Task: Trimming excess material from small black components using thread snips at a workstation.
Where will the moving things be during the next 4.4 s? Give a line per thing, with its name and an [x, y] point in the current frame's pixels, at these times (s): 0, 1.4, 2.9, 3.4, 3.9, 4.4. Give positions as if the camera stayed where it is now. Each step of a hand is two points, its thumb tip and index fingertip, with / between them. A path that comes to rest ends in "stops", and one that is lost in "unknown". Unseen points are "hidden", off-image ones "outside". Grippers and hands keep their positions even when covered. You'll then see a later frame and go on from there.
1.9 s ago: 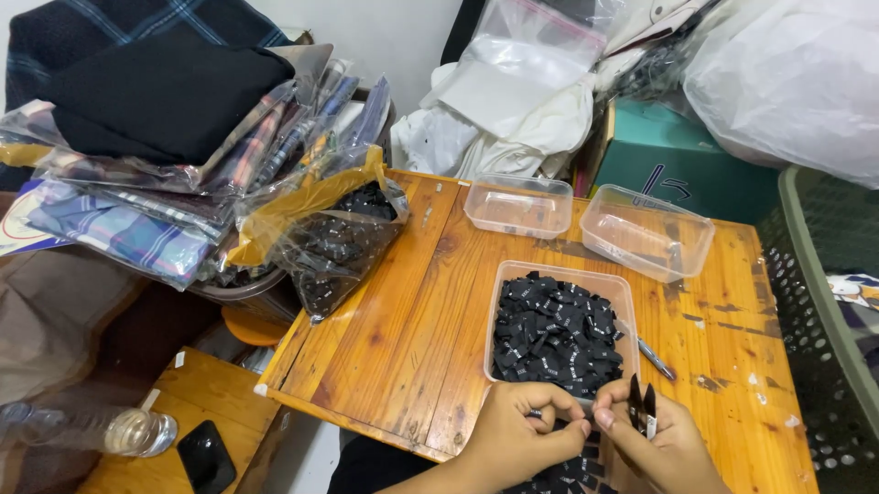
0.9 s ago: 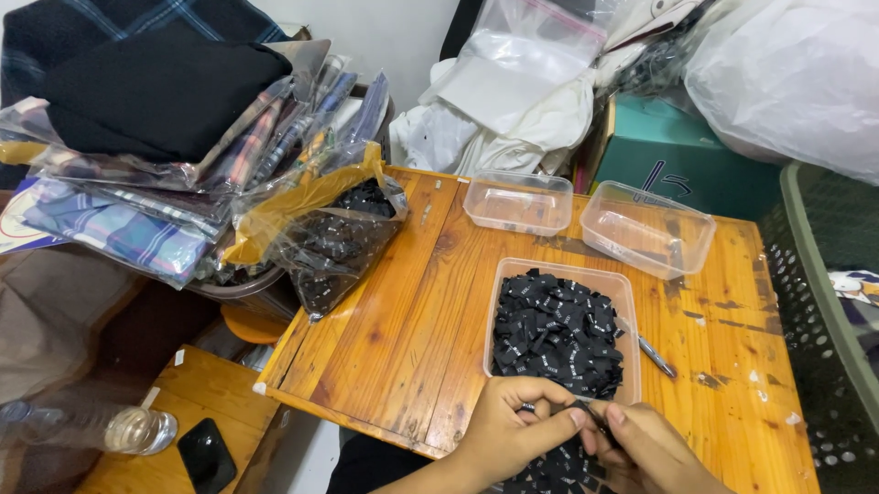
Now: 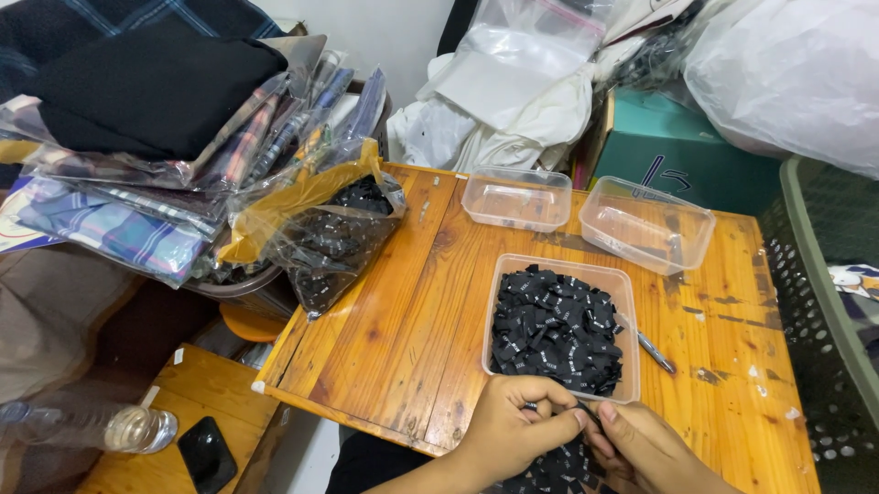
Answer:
black thread snips: [602, 427] [611, 414] [633, 398] [636, 393] stops
small black fabric label: [581, 408] [584, 403] [581, 388] [593, 401] [596, 398] [588, 401]
left hand: [583, 414]/[575, 423] [590, 412]/[601, 409] [575, 396]/[594, 383] [589, 409]/[591, 402] [591, 414]/[592, 415] [586, 415]/[586, 412]
right hand: [597, 404]/[614, 456] [609, 389]/[602, 441] [596, 397]/[581, 401] [604, 391]/[594, 400] [609, 391]/[586, 397] [601, 395]/[592, 394]

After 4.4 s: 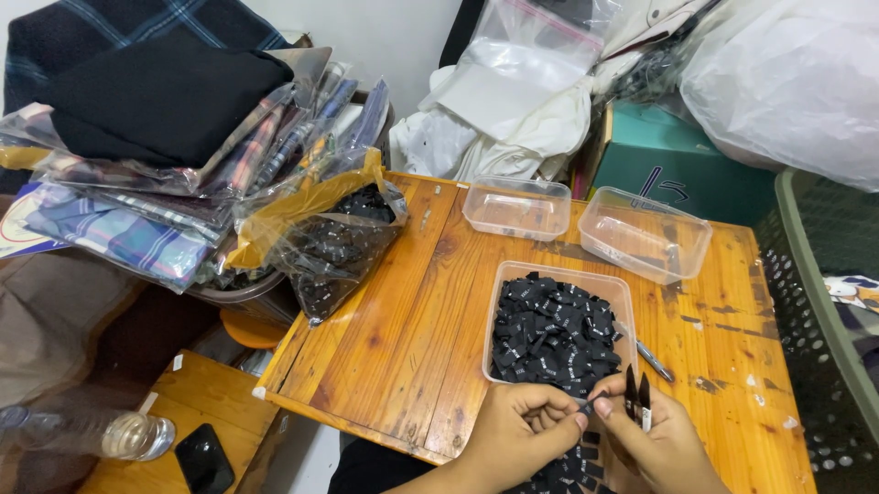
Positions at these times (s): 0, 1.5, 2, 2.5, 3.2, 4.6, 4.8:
black thread snips: [639, 399] [641, 400] [603, 423] [601, 422] [600, 421] [627, 407] [635, 399]
left hand: [585, 420]/[585, 418] [586, 418]/[589, 399] [577, 403]/[578, 398] [581, 403]/[587, 399] [579, 401]/[585, 400] [586, 413]/[594, 414] [582, 408]/[582, 403]
right hand: [599, 402]/[590, 401] [600, 401]/[598, 412] [601, 401]/[586, 443] [600, 402]/[588, 439] [601, 403]/[578, 440] [593, 405]/[587, 409] [601, 400]/[596, 405]

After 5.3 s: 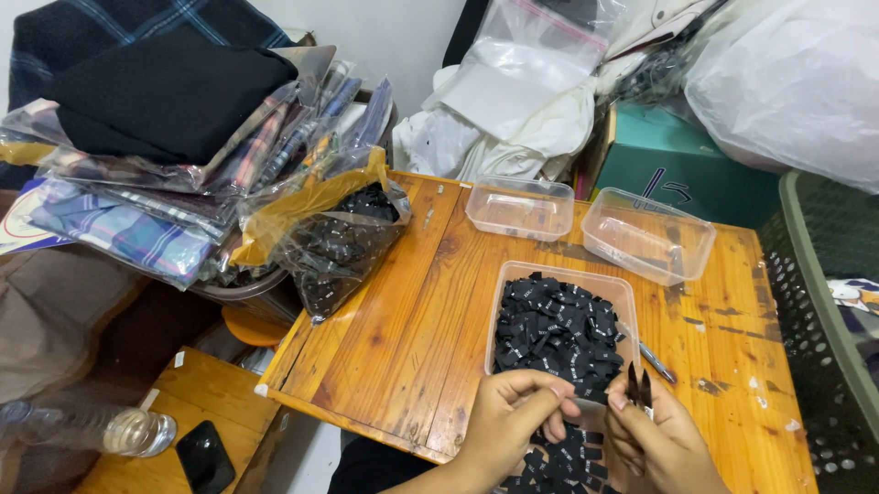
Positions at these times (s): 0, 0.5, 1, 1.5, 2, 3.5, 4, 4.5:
black thread snips: [640, 394] [620, 414] [639, 406] [640, 406] [619, 413] [612, 417] [624, 411] [648, 389]
small black fabric label: [575, 399] [583, 400] [592, 413] [593, 411] [581, 403] [581, 404] [586, 411] [603, 400]
left hand: [564, 389]/[577, 393] [584, 405]/[583, 409] [596, 428]/[592, 431] [602, 426]/[601, 414] [583, 408]/[591, 412] [578, 405]/[589, 411] [579, 413]/[590, 420] [602, 435]/[592, 446]
right hand: [613, 397]/[607, 408] [598, 417]/[605, 429] [599, 412]/[597, 413] [603, 403]/[598, 411] [628, 405]/[585, 425] [617, 389]/[598, 440] [590, 417]/[584, 412] [615, 389]/[612, 399]

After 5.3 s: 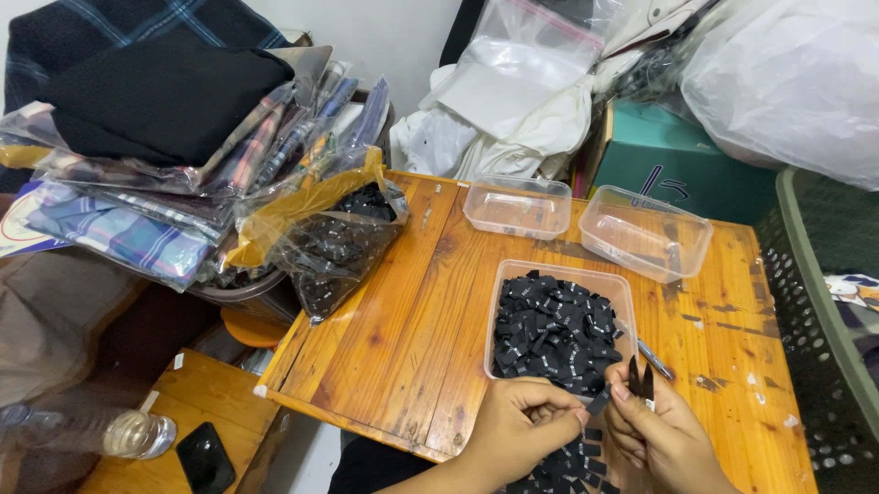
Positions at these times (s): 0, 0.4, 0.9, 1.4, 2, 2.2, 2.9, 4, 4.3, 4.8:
black thread snips: [641, 387] [644, 385] [643, 385] [643, 385] [637, 394] [649, 383] [640, 392] [644, 388] [645, 388] [637, 417]
left hand: [587, 415]/[589, 415] [572, 408]/[573, 420] [592, 424]/[592, 421] [573, 414]/[584, 413] [574, 427]/[579, 431] [569, 425]/[573, 431] [582, 412]/[586, 419] [592, 421]/[595, 414] [576, 414]/[582, 416] [530, 369]/[536, 405]
right hand: [613, 385]/[610, 398] [617, 384]/[613, 396] [615, 385]/[609, 394] [616, 385]/[607, 390] [608, 391]/[604, 403] [620, 386]/[606, 384] [611, 388]/[607, 399] [616, 390]/[609, 395] [618, 387]/[606, 390] [586, 422]/[599, 437]

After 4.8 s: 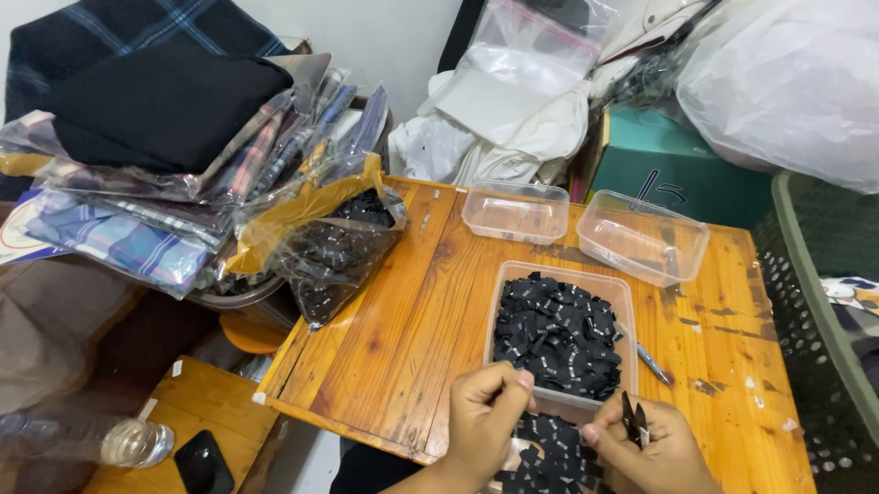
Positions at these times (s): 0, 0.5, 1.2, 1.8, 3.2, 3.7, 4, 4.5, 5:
black thread snips: [636, 423] [655, 418] [665, 408] [632, 406] [592, 451] [590, 448] [590, 448] [589, 447] [610, 424]
small black fabric label: hidden hidden [537, 354] [579, 423] [566, 433] [569, 433] [569, 432] [568, 432] [563, 426]
left hand: [528, 375]/[534, 412] [552, 339]/[546, 344] [556, 347]/[558, 343] [583, 439]/[576, 442] [565, 440]/[572, 450] [567, 443]/[576, 450] [567, 441]/[577, 451] [567, 442]/[577, 453] [558, 434]/[580, 443]
right hand: [585, 428]/[598, 442] [607, 411]/[613, 422] [624, 398]/[614, 406] [585, 423]/[589, 427] [581, 429]/[596, 474] [578, 425]/[576, 487] [577, 424]/[561, 489] [581, 425]/[607, 477] [608, 403]/[597, 448]

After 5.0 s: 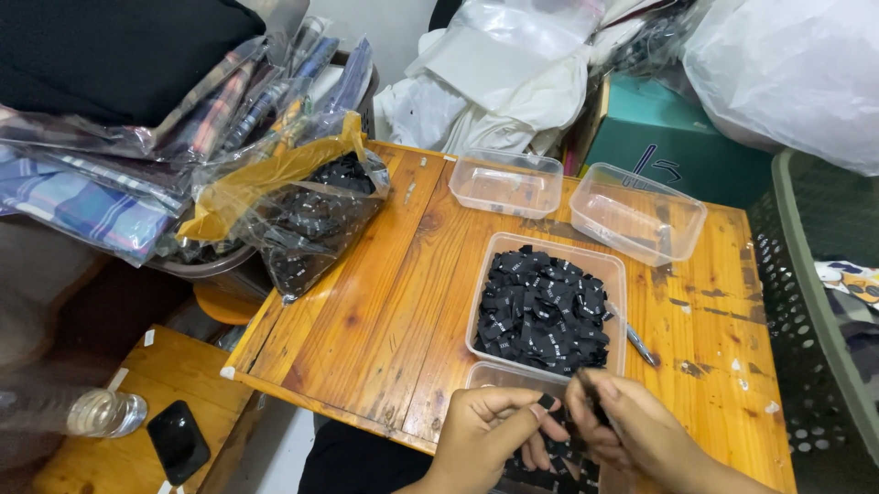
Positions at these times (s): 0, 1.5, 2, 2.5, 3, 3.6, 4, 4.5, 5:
black thread snips: [596, 401] [619, 400] [582, 406] [575, 411] [574, 411] [623, 379] [635, 340] [641, 337] [642, 336]
small black fabric label: [547, 402] [562, 412] [549, 399] [551, 399] [551, 400] [555, 409] hidden hidden hidden
left hand: [541, 410]/[564, 420] [562, 426]/[566, 415] [545, 406]/[551, 404] [546, 409]/[555, 404] [548, 407]/[555, 407] [549, 412]/[557, 410] [549, 432]/[552, 417] [564, 318]/[563, 306] [545, 303]/[556, 309]
right hand: [595, 379]/[581, 424] [569, 406]/[573, 410] [582, 383]/[562, 430] [569, 390]/[581, 441] [569, 392]/[578, 440] [625, 357]/[606, 396] [598, 336]/[599, 322] [610, 324]/[606, 328] [609, 323]/[607, 326]

